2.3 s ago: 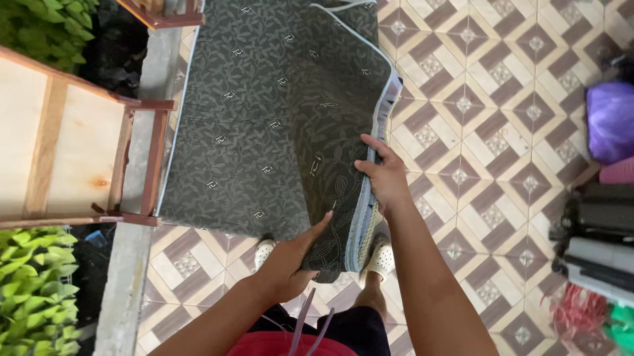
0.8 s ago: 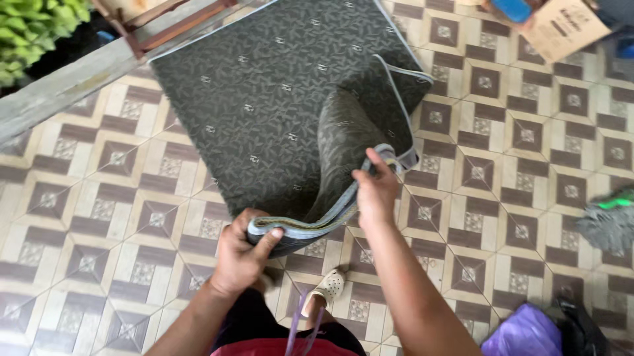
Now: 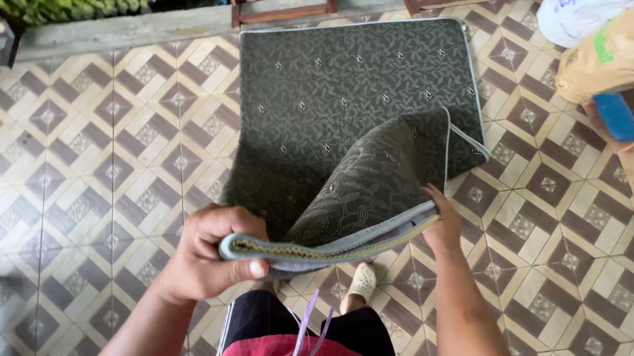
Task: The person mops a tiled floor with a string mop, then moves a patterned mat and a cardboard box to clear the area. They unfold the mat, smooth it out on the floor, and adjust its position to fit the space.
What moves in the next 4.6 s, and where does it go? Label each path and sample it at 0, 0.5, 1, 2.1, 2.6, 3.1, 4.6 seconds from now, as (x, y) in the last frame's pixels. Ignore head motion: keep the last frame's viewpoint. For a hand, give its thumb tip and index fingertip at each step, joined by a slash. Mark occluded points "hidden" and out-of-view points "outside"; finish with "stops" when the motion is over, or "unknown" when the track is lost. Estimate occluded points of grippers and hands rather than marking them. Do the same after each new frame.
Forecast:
zigzag patterned mat with dark leaf-print backing: (352, 138) (419, 194) (393, 232) (430, 257) (478, 271) (411, 236) (416, 278)
left hand: (266, 269)/(254, 259) (326, 252)/(317, 243) (339, 351)/(333, 345) outside outside (430, 352)/(426, 346) (138, 240)/(142, 237)
right hand: (419, 204)/(422, 184) (618, 293)/(616, 268) outside outside outside/(429, 352) outside outside

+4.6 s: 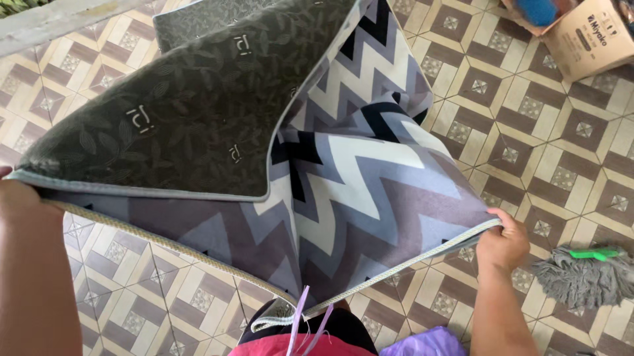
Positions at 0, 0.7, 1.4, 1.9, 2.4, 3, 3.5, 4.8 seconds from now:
zigzag patterned mat with dark leaf-print backing: (287, 158) (268, 159) (221, 160) (201, 169) (190, 178) (169, 211) (127, 201) (1, 245)
left hand: (8, 167)/(11, 163) (181, 230)/(175, 208) (152, 250)/(158, 232) (115, 205)/(121, 184) (82, 198)/(76, 181) (61, 207)/(66, 193) (44, 267)/(55, 244) outside
right hand: (498, 226)/(492, 213) (300, 197)/(286, 203) (189, 210)/(204, 168) (162, 225)/(159, 192) (80, 285)/(64, 257) (61, 297)/(91, 271) (73, 237)/(115, 227) outside

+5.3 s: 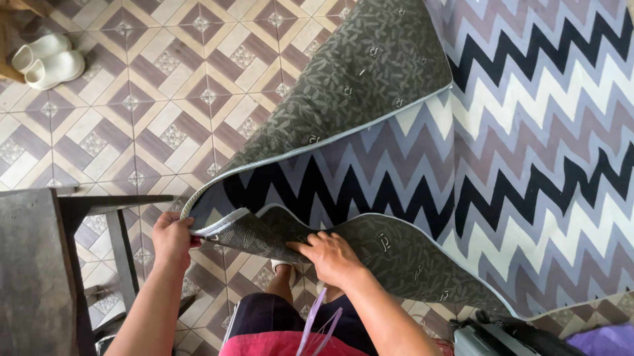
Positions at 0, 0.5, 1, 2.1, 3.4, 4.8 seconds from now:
zigzag patterned mat with dark leaf-print backing: (446, 163) (452, 198) (438, 237) (441, 198) (439, 205) (382, 154)
left hand: (189, 218)/(187, 216) (220, 234)/(216, 233) (227, 255)/(224, 249) (226, 263)/(229, 247) (316, 296)/(337, 289) (270, 115)/(287, 121)
right hand: (321, 259)/(289, 241) (325, 323)/(307, 268) outside/(271, 297) (350, 311)/(355, 294) outside (269, 225)/(289, 233)

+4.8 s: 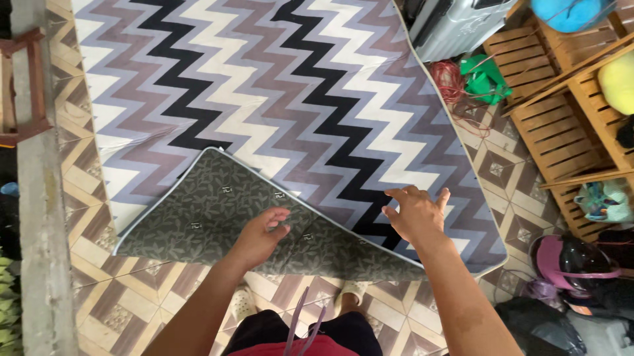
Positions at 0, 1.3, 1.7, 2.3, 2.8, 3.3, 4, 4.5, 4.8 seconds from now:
zigzag patterned mat with dark leaf-print backing: (282, 129) (282, 129) (282, 129) (282, 129) (282, 129) (282, 129) (244, 210) (239, 206) (225, 229)
left hand: (286, 229)/(287, 214) (75, 326)/(85, 309) (12, 320)/(24, 304) (64, 311)/(70, 298) (100, 283)/(102, 274) (131, 260)/(129, 251) (116, 269)/(112, 258) (108, 272)/(102, 262) (122, 258)/(115, 247)
right hand: (386, 211)/(389, 193) (125, 336)/(131, 310) (48, 348)/(53, 322) (113, 316)/(117, 299) (143, 285)/(146, 272) (177, 265)/(179, 246) (205, 245)/(199, 234) (181, 236)/(174, 231) (172, 259)/(165, 251)

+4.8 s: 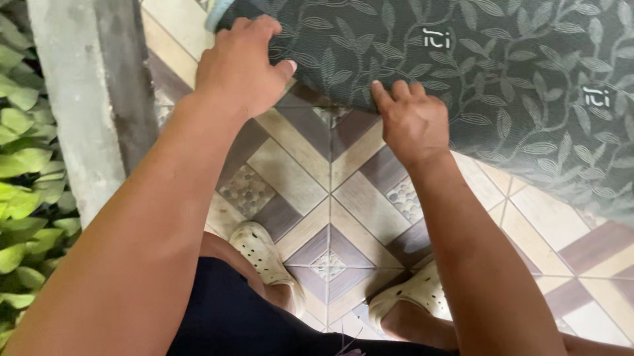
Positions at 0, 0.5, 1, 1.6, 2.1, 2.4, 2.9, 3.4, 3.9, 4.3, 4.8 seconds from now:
zigzag patterned mat with dark leaf-print backing: (466, 69) (516, 92) (473, 91) (533, 112) (490, 103) (618, 155) outside hidden hidden hidden hidden
left hand: (290, 66)/(272, 27) outside (261, 107)/(267, 93) (508, 94)/(526, 3) (343, 36)/outside (284, 189)/(275, 165) outside unknown
right hand: (390, 106)/(376, 82) (390, 114)/(385, 84) (379, 59)/outside (282, 151)/(274, 119) unknown

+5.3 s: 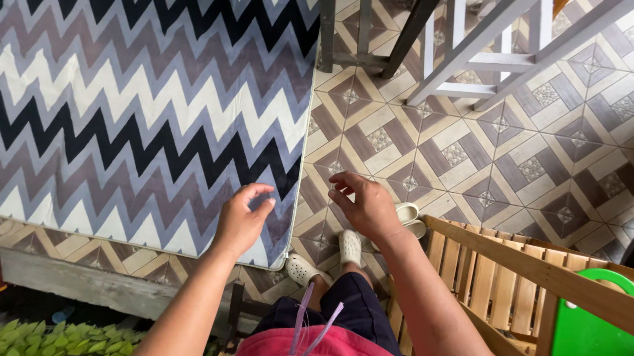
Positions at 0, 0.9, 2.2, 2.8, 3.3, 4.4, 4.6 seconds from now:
left hand: (272, 201)/(270, 190) (271, 216)/(267, 205) (279, 132)/(276, 118) (294, 107)/(295, 95) (309, 100)/(311, 90) (348, 122)/(344, 112) (316, 119)/(312, 108)
right hand: (331, 194)/(334, 181) (329, 201)/(327, 186) (358, 138)/(363, 102) (366, 135)/(378, 99) (379, 130)/(389, 96) (419, 131)/(417, 102) (391, 130)/(389, 100)

